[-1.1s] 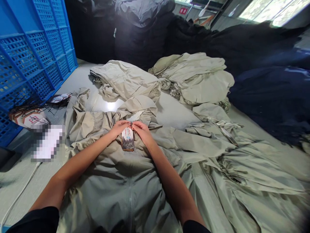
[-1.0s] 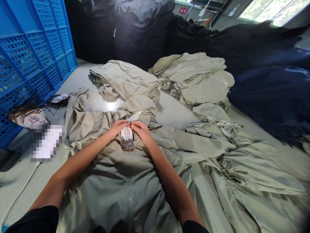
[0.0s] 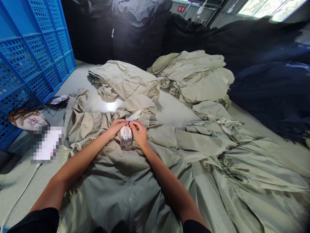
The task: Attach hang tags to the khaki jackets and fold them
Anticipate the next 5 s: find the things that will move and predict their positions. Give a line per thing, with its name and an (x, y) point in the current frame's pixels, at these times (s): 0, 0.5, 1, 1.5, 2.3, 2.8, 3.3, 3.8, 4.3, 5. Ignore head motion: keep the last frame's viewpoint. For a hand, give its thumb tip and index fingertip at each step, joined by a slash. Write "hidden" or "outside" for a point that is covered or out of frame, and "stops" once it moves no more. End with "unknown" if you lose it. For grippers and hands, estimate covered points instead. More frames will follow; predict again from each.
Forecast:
khaki hooded jacket: (129, 176) (129, 176) (130, 176) (129, 176) (129, 178) (129, 177) (125, 176) (108, 176) stops
printed hang tag: (126, 138) (127, 138) (127, 138) (125, 139) (124, 142) (124, 140) (120, 140) hidden hidden hidden
left hand: (130, 122)/(129, 125) (130, 123)/(129, 126) (129, 123)/(129, 125) (130, 125)/(129, 125) (131, 125)/(130, 129) (128, 125)/(129, 127) (100, 143)/(106, 137) (64, 158)/(60, 147) (65, 158)/(57, 146) (66, 157)/(58, 145)
right hand: (131, 124)/(129, 124) (132, 124)/(128, 122) (130, 125)/(128, 125) (132, 124)/(132, 125) (132, 124)/(131, 125) (131, 123)/(130, 124) (116, 132)/(116, 133) (104, 136)/(103, 137) stops

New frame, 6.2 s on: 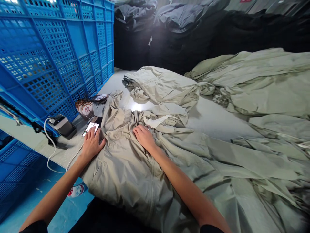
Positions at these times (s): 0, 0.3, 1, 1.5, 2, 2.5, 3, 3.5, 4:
khaki hooded jacket: (137, 162) (137, 162) (146, 164) (147, 165) (150, 166) (147, 174) (150, 176) (163, 165) (159, 149)
left hand: (105, 139)/(100, 128) (105, 137)/(101, 126) (142, 123)/(144, 122) (141, 126)/(142, 127) (135, 133)/(138, 126) (126, 144)/(127, 135) (135, 132)/(131, 133) (159, 109)/(156, 110) (142, 97)/(143, 100)
right hand: (135, 130)/(133, 132) (135, 131)/(133, 132) (145, 121)/(144, 122) (146, 121)/(146, 123) (183, 131)/(182, 127) (187, 150)/(187, 144) (193, 146)/(194, 148) (188, 111)/(186, 112) (184, 112)/(179, 112)

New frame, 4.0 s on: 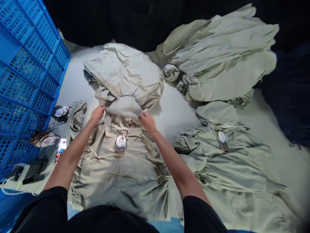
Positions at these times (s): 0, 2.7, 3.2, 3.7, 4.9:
khaki hooded jacket: (119, 165) (137, 170) (141, 174) (150, 185) (128, 171)
left hand: (104, 109)/(106, 110) (201, 165)/(206, 157) (212, 184)/(215, 176) (203, 182)/(202, 171) (107, 173)/(109, 161)
right hand: (142, 119)/(139, 117) (272, 178)/(270, 175) (277, 175)/(274, 177) (302, 175)/(289, 172) (158, 163)/(162, 154)

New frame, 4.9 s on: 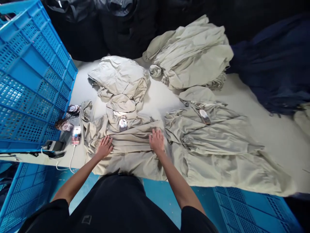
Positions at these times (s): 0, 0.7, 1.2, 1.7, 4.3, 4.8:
khaki hooded jacket: (127, 144) (123, 138) (122, 137) (123, 142) (118, 143) (119, 144)
left hand: (111, 146)/(112, 138) (83, 117)/(82, 116) (96, 113)/(96, 113) (99, 143)/(101, 134) (81, 146)/(77, 140) (104, 134)/(104, 129)
right hand: (149, 136)/(152, 129) (130, 130)/(128, 124) (118, 122)/(117, 121) (136, 129)/(138, 126) (131, 143)/(135, 141) (134, 143)/(134, 142)

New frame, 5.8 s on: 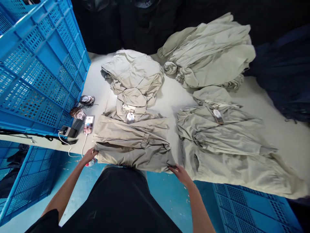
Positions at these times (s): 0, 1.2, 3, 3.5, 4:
khaki hooded jacket: (132, 138) (131, 127) outside (237, 139) (235, 157)
left hand: (98, 152)/(95, 153) (108, 128)/(106, 128) (258, 54)/(234, 56) (199, 131)/(190, 130) unknown

